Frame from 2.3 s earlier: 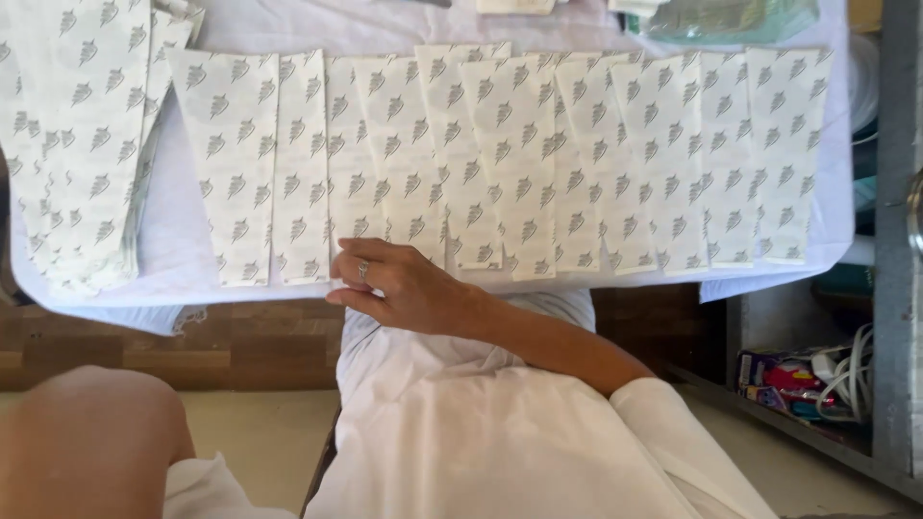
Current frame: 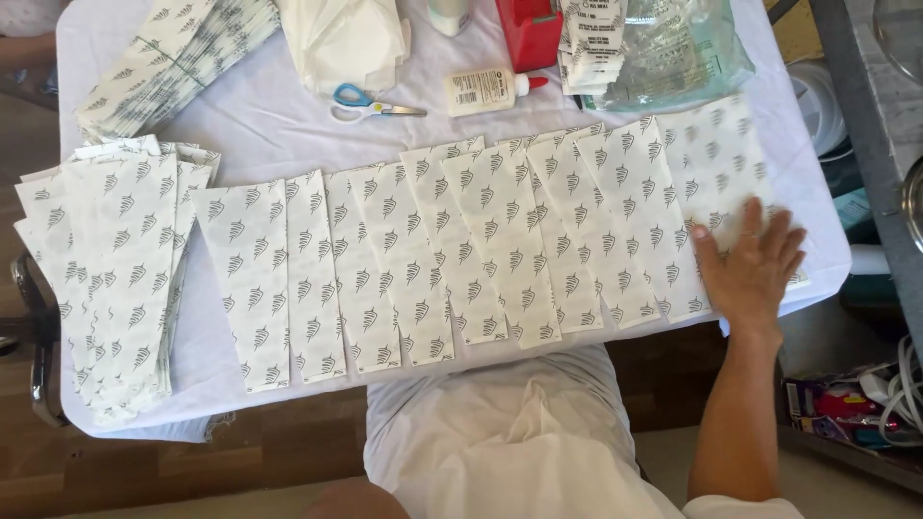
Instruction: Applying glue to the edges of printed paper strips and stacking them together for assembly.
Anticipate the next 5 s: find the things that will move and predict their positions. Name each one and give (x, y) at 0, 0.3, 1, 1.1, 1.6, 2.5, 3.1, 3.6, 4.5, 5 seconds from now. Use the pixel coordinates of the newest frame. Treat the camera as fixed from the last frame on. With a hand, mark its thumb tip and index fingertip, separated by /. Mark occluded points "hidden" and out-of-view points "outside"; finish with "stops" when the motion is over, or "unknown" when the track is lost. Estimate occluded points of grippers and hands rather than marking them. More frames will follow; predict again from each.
batch of printed paper strips: (490, 242) (461, 259) (424, 280) (424, 280) (424, 280) (424, 280) (424, 280) (424, 280) (415, 296) (438, 284)
right hand: (700, 230)/(759, 200) (650, 239)/(704, 204) (664, 253)/(720, 211) (705, 253)/(739, 225) (730, 272)/(744, 266) (737, 306)/(749, 302) (746, 306)/(755, 301) (718, 312)/(733, 295) (603, 245)/(657, 202) (485, 265)/(520, 207)

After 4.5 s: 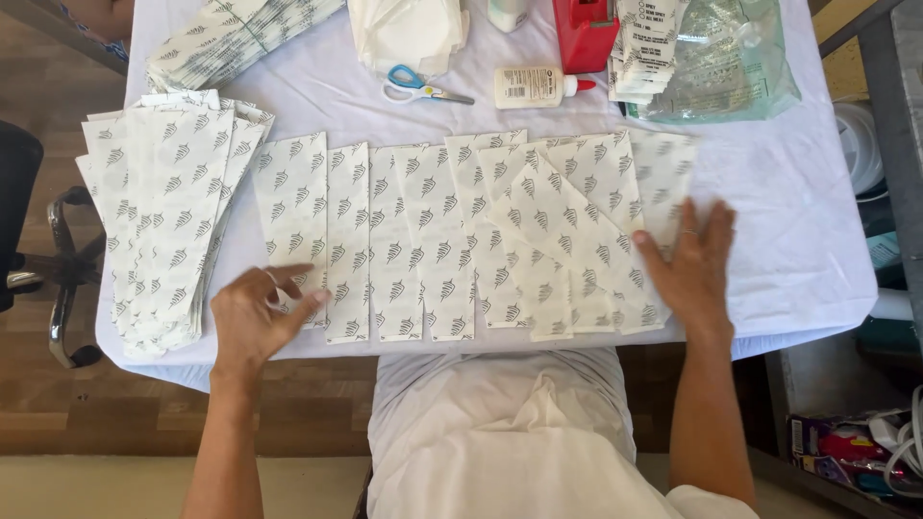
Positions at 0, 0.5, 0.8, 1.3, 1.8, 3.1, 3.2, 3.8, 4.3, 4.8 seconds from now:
batch of printed paper strips: (469, 238) (487, 235) (488, 240) (495, 248) (490, 221) (457, 188) (472, 202) (464, 209) (445, 214) (457, 215)
paper strip with black logo: hidden hidden hidden hidden hidden hidden hidden hidden (573, 238) (572, 173)
left hand: (327, 282)/(305, 267) (453, 231)/(417, 196) (457, 255)/(383, 207) (460, 300)/(414, 224) (484, 261)/(435, 214) (500, 199)/(464, 179) (487, 197)/(465, 171) (468, 187)/(438, 166) (476, 206)/(449, 163) (478, 206)/(451, 163)
right hand: (635, 237)/(693, 203) (515, 245)/(557, 192) (548, 284)/(596, 224) (540, 261)/(567, 228) (530, 246)/(567, 200) (526, 203)/(509, 153) (531, 211)/(524, 181) (631, 247)/(610, 204) (631, 179)/(605, 153) (604, 198)/(632, 210)

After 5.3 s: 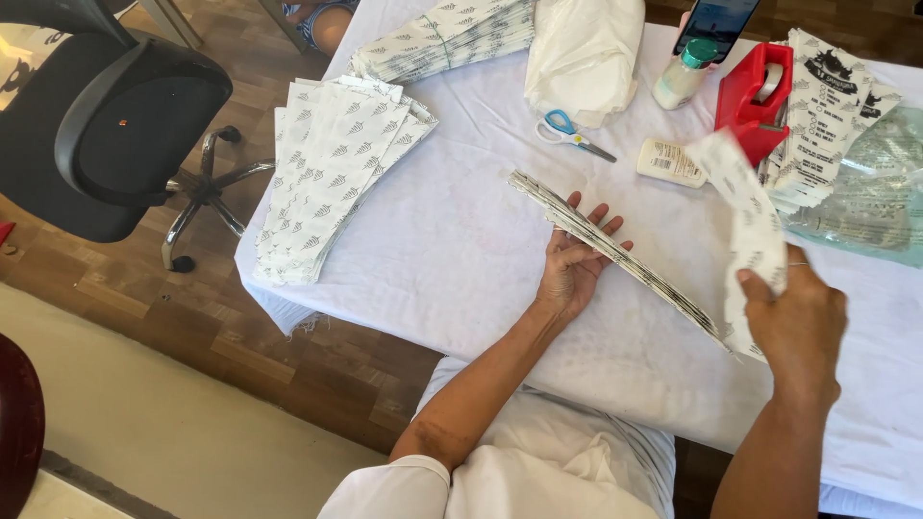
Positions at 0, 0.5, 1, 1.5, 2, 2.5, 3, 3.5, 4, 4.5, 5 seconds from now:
batch of printed paper strips: (620, 257) (616, 253) (639, 255) (660, 273) (654, 247) (650, 247) (653, 245) (652, 244) (649, 247) (648, 251) (643, 252)
left hand: (600, 251)/(579, 194) (601, 246)/(584, 196) (638, 261)/(624, 214) (572, 249)/(584, 187) (603, 236)/(572, 168) (605, 240)/(578, 177) (605, 244)/(577, 182) (604, 242)/(578, 182) (601, 243)/(575, 185) (597, 242)/(574, 188) (596, 242)/(577, 195)
right hand: (745, 276)/(767, 253) (672, 295)/(663, 262) (683, 305)/(723, 275) (717, 303)/(757, 276) (714, 300)/(783, 260) (759, 311)/(766, 302) (750, 305)/(756, 293) (749, 313)/(750, 302) (740, 308)/(755, 298) (756, 309)/(765, 303) (760, 299)/(769, 293)

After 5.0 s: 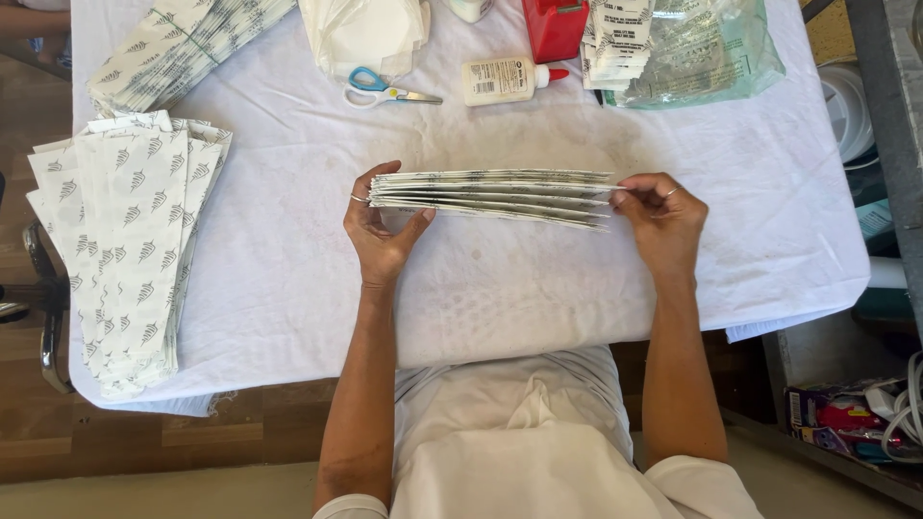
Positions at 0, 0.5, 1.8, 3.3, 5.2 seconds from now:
batch of printed paper strips: (490, 196) (490, 195) (492, 215) (517, 241) (461, 407)
left hand: (438, 207)/(396, 167) (437, 207)/(394, 166) (440, 224)/(406, 177) (440, 245)/(399, 188) (638, 405)/(621, 484)
right hand: (616, 194)/(620, 185) (616, 180)/(616, 170) (577, 233)/(600, 182) (598, 256)/(604, 222) (711, 418)/(707, 353)

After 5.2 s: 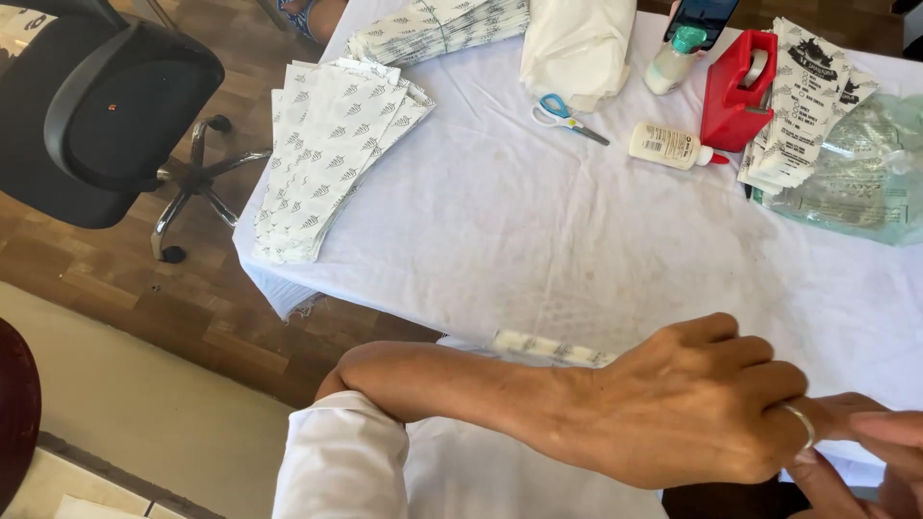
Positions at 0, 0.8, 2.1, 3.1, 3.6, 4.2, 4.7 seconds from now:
batch of printed paper strips: (577, 355) (704, 451) (732, 301) (669, 240) (854, 84) (838, 120) (838, 120)
loose pile of printed paper strips: (335, 151) (335, 151) (335, 151) (335, 151) (335, 136) (357, 172) (354, 169)
left hand: (773, 378)/(741, 429) (763, 452)/(770, 448) (576, 282)/(581, 262) (530, 213)/(538, 193) (282, 169)/(287, 153) (459, 218)/(412, 181) (519, 251)/(506, 213)
right hand: (799, 457)/(821, 391) (771, 465)/(756, 442) (894, 346)/(880, 342) (738, 288)/(752, 272) (863, 122)/(868, 101) (664, 235)/(677, 209) (587, 325)/(588, 299)

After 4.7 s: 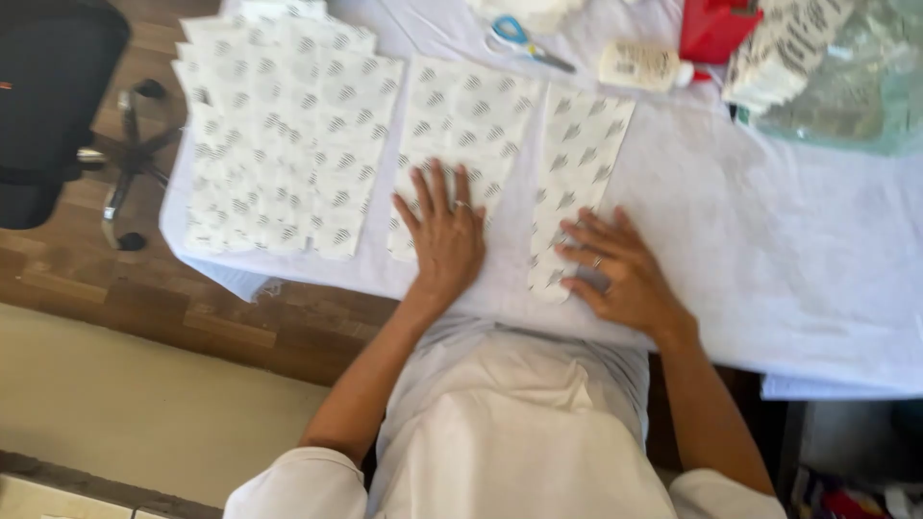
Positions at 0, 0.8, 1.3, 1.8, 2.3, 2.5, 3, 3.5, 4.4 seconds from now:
tapered printed paper strip: (578, 185) (615, 212) (615, 212) (607, 215) (725, 220) (728, 217) (732, 225) stops
tapered printed paper strip: (473, 156) (485, 169) (485, 169) (485, 169) (533, 189) (611, 209) stops
left hand: (480, 209)/(459, 167) (581, 321)/(580, 320) (585, 315)/(582, 314) (569, 311)/(578, 312) (515, 274)/(550, 238) (579, 293)/(611, 269) (585, 329)/(582, 314) (584, 326)/(583, 317) (568, 313)/(585, 303)
right hand: (558, 284)/(557, 256) (589, 327)/(593, 322) (593, 320)/(601, 322) (608, 316)/(597, 304) (690, 325)/(690, 301) (698, 318)/(689, 296) (583, 333)/(592, 316) (593, 331)/(599, 324) (593, 325)/(598, 320)

